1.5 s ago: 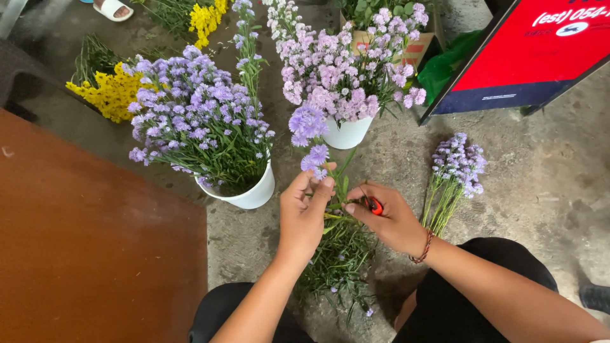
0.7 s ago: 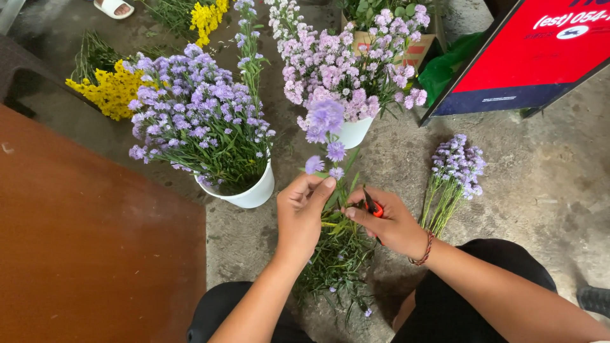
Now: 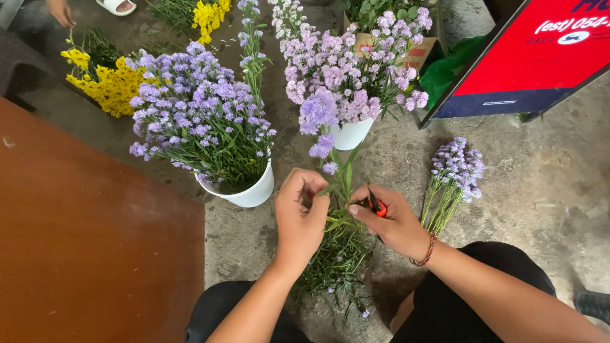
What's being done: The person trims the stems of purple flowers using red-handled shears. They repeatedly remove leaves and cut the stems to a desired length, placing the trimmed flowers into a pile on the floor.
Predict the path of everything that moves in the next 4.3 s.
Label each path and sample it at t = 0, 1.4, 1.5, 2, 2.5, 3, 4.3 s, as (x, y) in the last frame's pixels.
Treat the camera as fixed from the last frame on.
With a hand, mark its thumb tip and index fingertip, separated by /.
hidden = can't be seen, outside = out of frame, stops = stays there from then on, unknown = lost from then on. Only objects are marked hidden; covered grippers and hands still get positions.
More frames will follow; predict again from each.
red-handled shears: (377, 207) (368, 216) (368, 217) (369, 217) (374, 209) (381, 202) (378, 209)
purple flower stem: (332, 168) (318, 186) (321, 187) (323, 190) (332, 179) (342, 163) (344, 172)
left hand: (321, 188)/(325, 187) (305, 173)/(302, 186) (311, 175)/(307, 184) (311, 176)/(316, 178) (275, 170)/(280, 170) (337, 184)/(328, 173) (348, 191)/(346, 189)
right hand: (353, 209)/(350, 206) (344, 218)/(341, 216) (345, 218)/(340, 215) (346, 218)/(342, 215) (349, 209)/(347, 205) (355, 200)/(355, 196) (351, 208)/(351, 198)

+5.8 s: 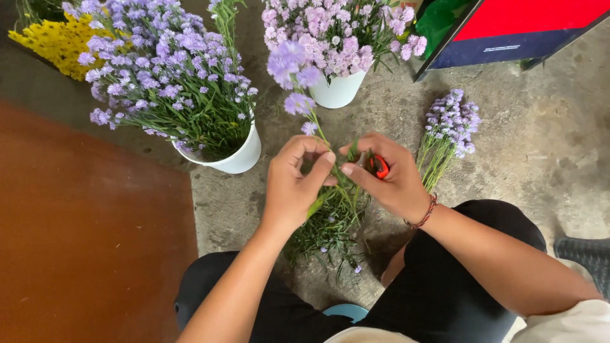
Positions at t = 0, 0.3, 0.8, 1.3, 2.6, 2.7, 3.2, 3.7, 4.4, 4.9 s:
red-handled shears: (378, 167) (367, 182) (369, 173) (375, 174) (369, 172) (367, 174) (362, 183) (356, 191) (370, 171) (372, 167)
purple flower stem: (317, 136) (314, 132) (307, 130) (302, 126) (291, 119) (299, 120) (277, 116) (262, 104) (270, 108) (182, 104)
left hand: (328, 156)/(329, 155) (324, 153)/(325, 156) (321, 150)/(320, 154) (315, 146)/(315, 146) (303, 140)/(304, 144) (311, 143)/(313, 147) (291, 136)/(293, 139) (306, 139)/(305, 130) (313, 143)/(314, 123) (232, 122)/(227, 103)
right hand: (345, 167)/(344, 158) (338, 182)/(340, 178) (338, 173)/(333, 160) (340, 170)/(340, 164) (341, 169)/(335, 152) (340, 170)/(336, 164) (332, 180)/(331, 167) (335, 183)/(336, 183) (337, 168)/(338, 166) (343, 167)/(344, 158)

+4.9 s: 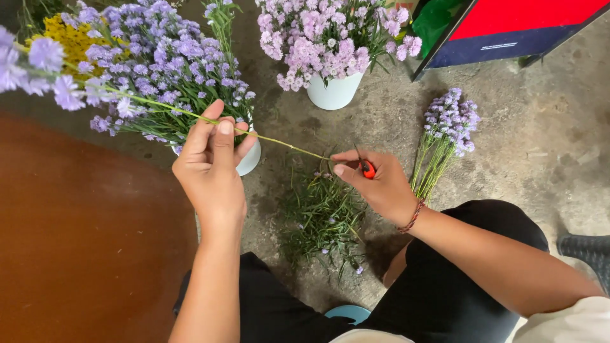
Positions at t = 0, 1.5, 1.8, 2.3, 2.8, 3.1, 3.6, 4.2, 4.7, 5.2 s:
red-handled shears: (367, 169) (358, 165) (357, 164) (356, 163) (354, 161) (358, 165) (366, 171) (359, 162) (379, 142) (394, 172)
purple flower stem: (176, 110) (194, 184) (213, 211) (172, 207) (225, 235) (209, 233) (174, 208) (215, 223) (128, 202) (179, 147)
left hand: (225, 126)/(221, 108) (323, 165)/(327, 151) (311, 156)/(314, 145) (295, 158)/(294, 143) (321, 168)/(323, 156) (301, 167)/(305, 158) (300, 165)/(297, 148) (322, 173)/(326, 159) (268, 161)/(267, 143) (325, 165)/(331, 146)
right hand: (338, 169)/(339, 160) (362, 164)/(338, 160) (360, 149)/(336, 142) (363, 159)/(338, 134) (360, 163)/(336, 150) (357, 152)/(338, 136) (366, 160)/(338, 133) (366, 171)/(346, 149) (371, 144)/(362, 131) (360, 172)/(354, 156)

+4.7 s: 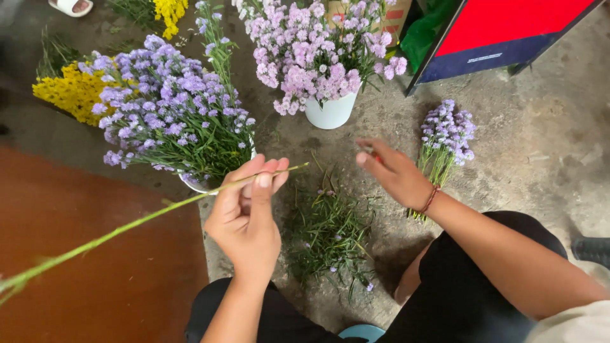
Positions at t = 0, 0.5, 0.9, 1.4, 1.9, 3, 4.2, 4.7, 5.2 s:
red-handled shears: (372, 152) (387, 180) (394, 187) (460, 186) (393, 231) (352, 189) (351, 187) (337, 198) (355, 181)
purple flower stem: (138, 224) (177, 174) (352, 115) (490, 106) (469, 145) hidden hidden hidden hidden
purple flower stem: hidden hidden hidden hidden hidden (158, 162) (312, 190) (283, 172) (323, 185)
left hand: (263, 178)/(261, 162) (318, 179)/(321, 161) (355, 181)/(356, 149) (340, 194)/(343, 168) (294, 206)/(294, 185) (169, 154)/(162, 156) (316, 194)/(308, 198) (286, 179)/(282, 184) (317, 191)/(299, 175)
right hand: (364, 155)/(356, 143) (355, 183)/(347, 168) (359, 187)/(360, 178) (450, 167)/(451, 168) (383, 211)/(389, 224) (341, 192)/(342, 188) (323, 185)/(325, 177) (321, 200)/(327, 199) (331, 183)/(335, 185)

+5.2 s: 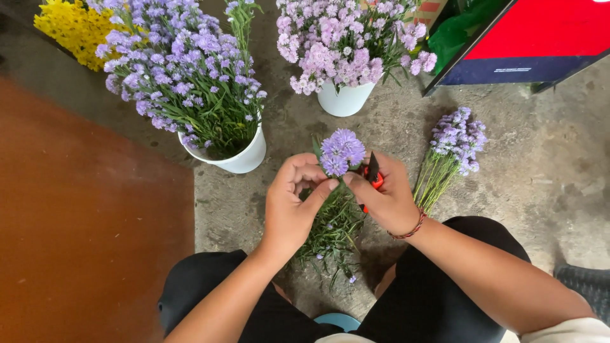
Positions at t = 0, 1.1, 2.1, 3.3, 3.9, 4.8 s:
red-handled shears: (373, 179) (367, 180) (340, 204) (377, 186) (381, 183) (385, 180)
purple flower stem: (339, 177) (305, 164) (295, 161) (330, 173) (334, 176) (338, 177)
left hand: (332, 182)/(317, 163) (308, 168)/(301, 168) (296, 162)/(297, 165) (326, 179)/(328, 181) (331, 183)/(333, 185) (334, 188)/(333, 192)
right hand: (348, 176)/(352, 180) (337, 176)/(336, 173) (317, 206)/(320, 206) (339, 175)/(347, 171) (344, 172)/(355, 159) (354, 167)/(366, 158)

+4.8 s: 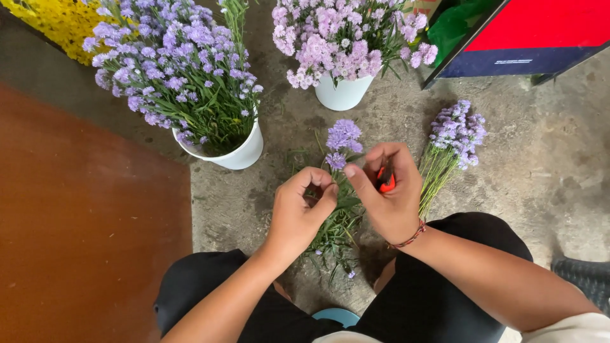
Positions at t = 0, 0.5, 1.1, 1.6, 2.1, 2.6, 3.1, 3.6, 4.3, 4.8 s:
red-handled shears: (386, 179) (393, 173) (376, 187) (388, 170) (380, 173) (369, 182) (355, 193) (345, 189) (343, 191) (332, 204)
purple flower stem: (337, 175) (333, 176) (339, 180) (331, 175) (334, 175) (304, 160) (295, 162) (305, 167) (304, 153) (221, 136)
left hand: (333, 187)/(332, 191) (331, 184)/(330, 187) (334, 185)/(333, 185) (324, 178)/(331, 179) (332, 179)/(335, 181) (302, 163)/(304, 162) (296, 164)/(295, 164) (302, 170)/(299, 170) (312, 172)/(313, 167) (237, 143)/(240, 150)
right hand: (353, 166)/(366, 156) (357, 155)/(359, 148) (339, 181)/(346, 178) (365, 164)/(364, 150) (350, 166)/(347, 162) (340, 177)/(339, 171) (323, 187)/(325, 185) (315, 185)/(315, 181) (316, 184)/(313, 191) (308, 203)/(309, 212)

